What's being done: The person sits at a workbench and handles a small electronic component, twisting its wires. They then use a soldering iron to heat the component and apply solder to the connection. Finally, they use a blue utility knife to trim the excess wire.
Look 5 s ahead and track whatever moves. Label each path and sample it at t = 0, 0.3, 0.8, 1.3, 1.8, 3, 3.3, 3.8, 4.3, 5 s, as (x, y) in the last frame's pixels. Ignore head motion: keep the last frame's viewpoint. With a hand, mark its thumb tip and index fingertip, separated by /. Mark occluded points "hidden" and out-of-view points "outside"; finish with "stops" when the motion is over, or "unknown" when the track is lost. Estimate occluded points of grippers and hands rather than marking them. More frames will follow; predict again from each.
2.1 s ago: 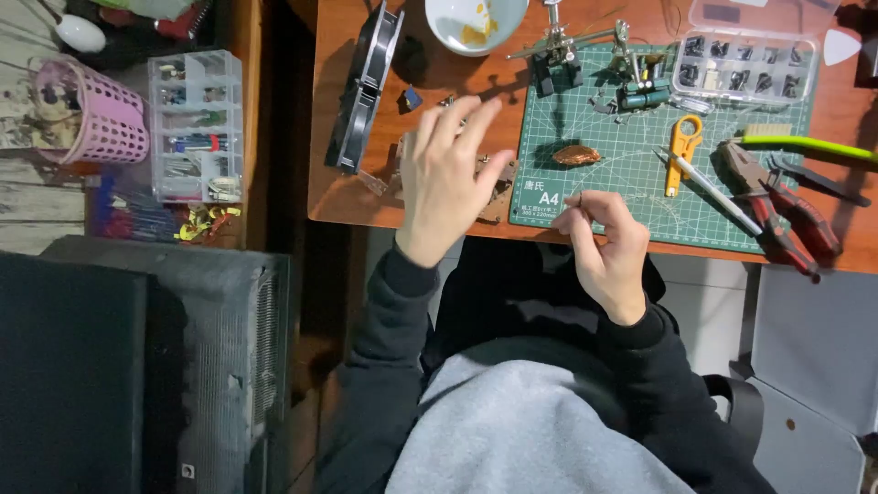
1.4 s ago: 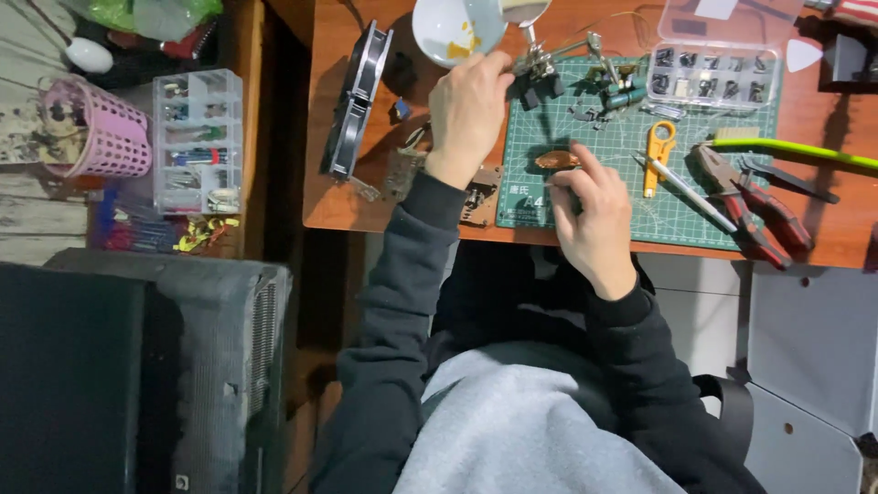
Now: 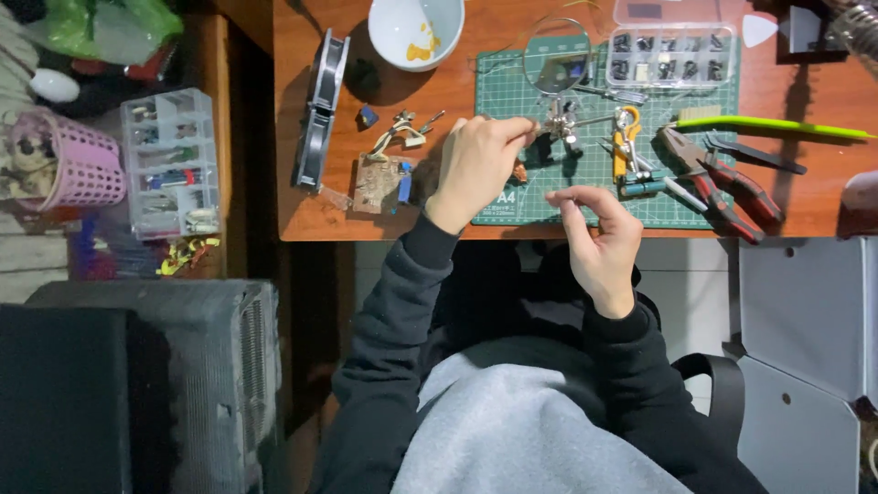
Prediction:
helping-hands stand with magnifier: (560, 126) (559, 125) (559, 123) (560, 119) (560, 119) (561, 114) (552, 114) (546, 111) (541, 113) (538, 113)
short thin black wire: (561, 203) (573, 213) (601, 216) (609, 218) (682, 205) (653, 187) (656, 190) (641, 187) (645, 171) (642, 164)
left hand: (525, 134)/(534, 138) (535, 137)/(531, 107) (526, 135)/(528, 129) (546, 163)/(546, 146) (539, 153)/(531, 116) (559, 128)/(553, 113) (547, 123)/(540, 114) (545, 120)/(531, 121) (546, 122)/(530, 120) (647, 172)/(641, 159)
right hand: (567, 198)/(555, 192) (571, 211)/(563, 208) (592, 216)/(590, 208) (601, 217)/(600, 211) (686, 203)/(683, 198) (651, 187)/(643, 187) (654, 188)/(649, 188) (641, 189)/(630, 181) (645, 177)/(637, 170) (646, 171)/(653, 159)

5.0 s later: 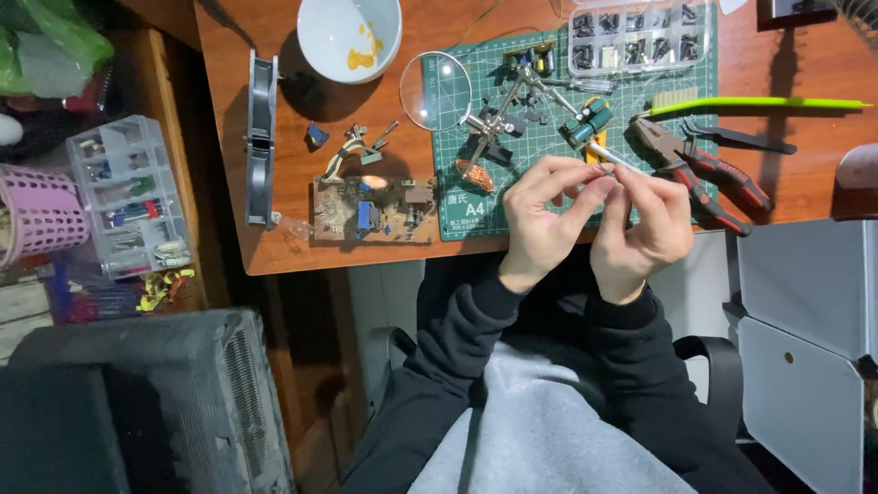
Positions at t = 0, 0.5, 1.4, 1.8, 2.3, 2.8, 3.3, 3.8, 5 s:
left hand: (614, 183)/(607, 168) (611, 167)/(605, 161) (615, 159)/(613, 159) stops
right hand: (615, 177)/(620, 166) (614, 173)/(606, 167) (617, 167)/(609, 170) (614, 164)/(606, 175) (614, 160)/(606, 171) (614, 158)/(607, 173) (612, 159)/(604, 172) (629, 168)/(606, 182) (623, 182)/(610, 183)

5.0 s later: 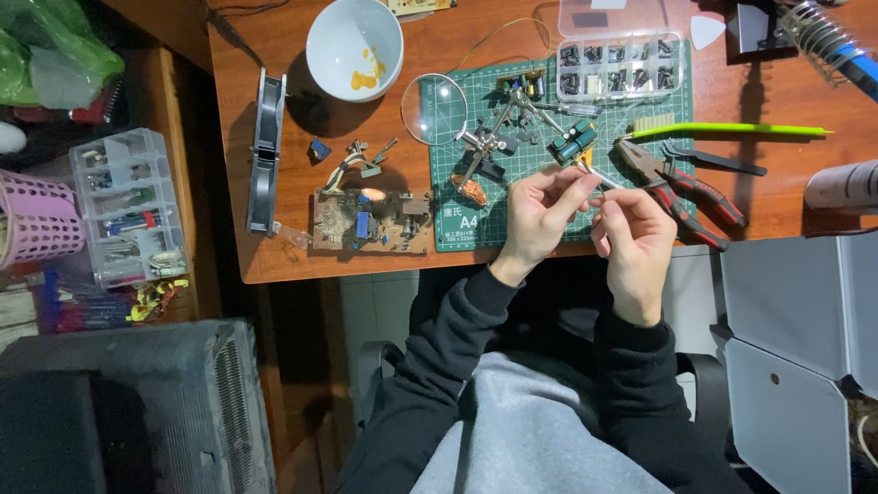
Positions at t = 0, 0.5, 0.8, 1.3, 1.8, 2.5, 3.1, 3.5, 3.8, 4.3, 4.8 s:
short thin black wire: (599, 196) (600, 222) (584, 226) (565, 225) (559, 220) (554, 215) (556, 219) (551, 218) (558, 214) (553, 221) (561, 221)
left hand: (597, 175)/(596, 182) (597, 224)/(593, 233) (579, 235)/(574, 246) (559, 228)/(563, 235) (555, 218)/(559, 214) (547, 215)/(547, 217) (550, 218)/(552, 217) (545, 220)/(545, 222) (552, 217)/(555, 216) (548, 221)/(546, 222) (555, 221)/(554, 219)
right hand: (607, 199)/(595, 201) (608, 208)/(609, 192) (591, 217)/(594, 210) (575, 214)/(571, 223) (566, 220)/(562, 226) (566, 206)/(553, 209) (577, 215)/(567, 212) (563, 206)/(554, 209) (568, 204)/(564, 210) (566, 217)/(578, 200) (569, 216)/(566, 225)

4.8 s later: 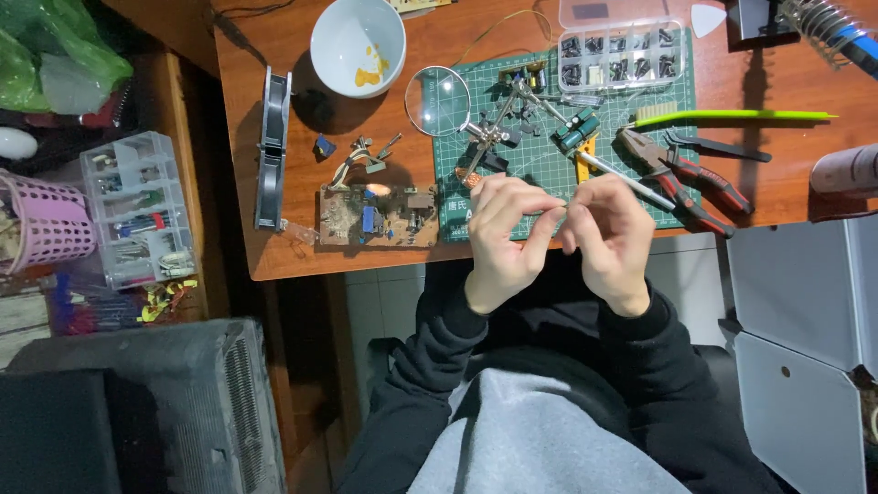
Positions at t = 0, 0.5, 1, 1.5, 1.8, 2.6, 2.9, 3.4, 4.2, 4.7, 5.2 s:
short thin black wire: (567, 206) (568, 214) (564, 214) (564, 210) (561, 212) (567, 218) (566, 218) (564, 220) (568, 219) (575, 232) (567, 238)
left hand: (561, 206)/(560, 204) (556, 211)/(557, 208) (559, 215)/(559, 212) (559, 212)/(561, 211) (554, 210)/(556, 206) (560, 217)/(558, 213) (564, 219)/(561, 215) (560, 218)/(558, 215) (560, 219)/(565, 220) (565, 227)/(566, 225) (565, 242)/(562, 236)
right hand: (575, 200)/(572, 210) (576, 205)/(581, 196) (569, 203)/(567, 206) (575, 208)/(568, 214) (592, 195)/(588, 183) (582, 205)/(576, 209) (582, 205)/(575, 212) (579, 211)/(575, 218) (573, 217)/(568, 216) (588, 209)/(584, 210) (578, 221)/(574, 226)

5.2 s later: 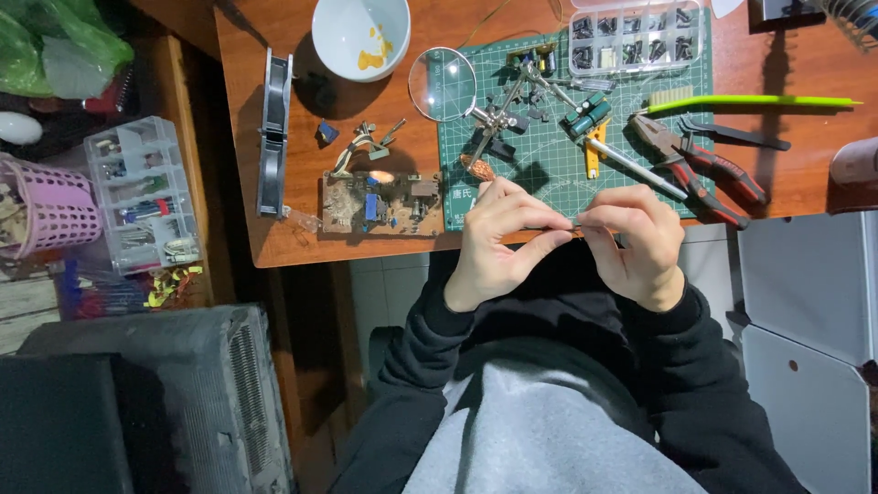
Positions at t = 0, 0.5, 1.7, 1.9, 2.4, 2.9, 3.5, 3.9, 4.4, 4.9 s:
short thin black wire: (575, 228) (575, 225) (561, 213) (567, 214) (559, 229) (572, 227) (570, 219) (569, 224) (566, 239) (562, 242)
left hand: (572, 233)/(570, 226) (569, 227)/(567, 220) (566, 207)/(561, 207) (564, 210)/(561, 202) (539, 204)/(558, 196) (573, 228)/(580, 225) (563, 216)/(560, 214) (559, 222)/(560, 219) (564, 239)/(564, 234) (562, 241)/(562, 239)
right hand: (586, 211)/(582, 216) (588, 213)/(580, 224) (569, 211)/(567, 218) (579, 210)/(571, 215) (600, 201)/(596, 209) (585, 211)/(578, 218) (588, 201)/(580, 206) (582, 211)/(578, 205) (573, 225)/(573, 233) (571, 224)/(564, 234)

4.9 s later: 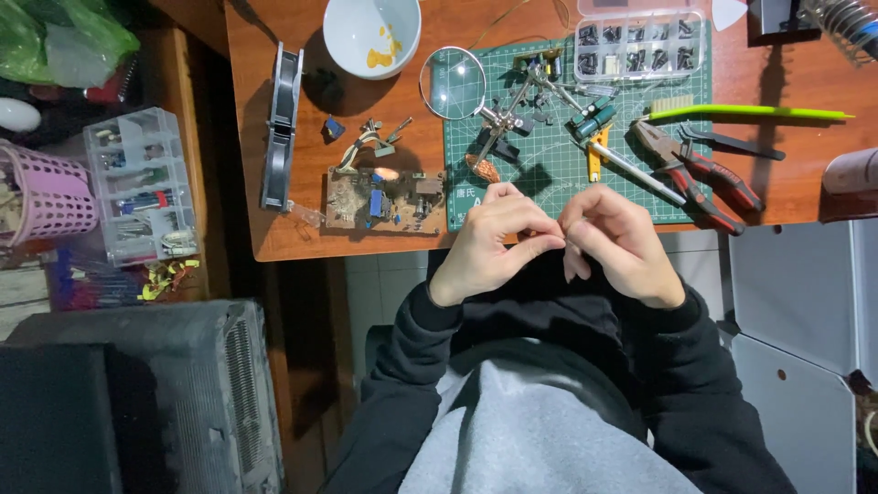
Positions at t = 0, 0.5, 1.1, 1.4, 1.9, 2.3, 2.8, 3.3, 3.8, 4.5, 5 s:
short thin black wire: (565, 240) (565, 228) (567, 223) (562, 216) (566, 215) (564, 214) (565, 218) (565, 214) (569, 214) (567, 212) (616, 218)
left hand: (566, 239)/(565, 237) (557, 230)/(557, 230) (562, 220)/(562, 218) (555, 212)/(555, 212) (561, 213)/(561, 213) (559, 214)/(560, 213) (562, 217)/(556, 222) (561, 210)/(561, 210) (569, 212)/(568, 213) (563, 210)/(559, 210) (612, 217)/(610, 213)
right hand: (575, 223)/(567, 232) (575, 217)/(570, 223) (582, 215)/(572, 227) (589, 211)/(575, 205) (575, 202)/(572, 204) (574, 216)/(563, 221) (573, 207)/(570, 207) (589, 207)/(575, 209) (585, 211)/(574, 221) (593, 198)/(592, 203) (637, 224)/(643, 224)

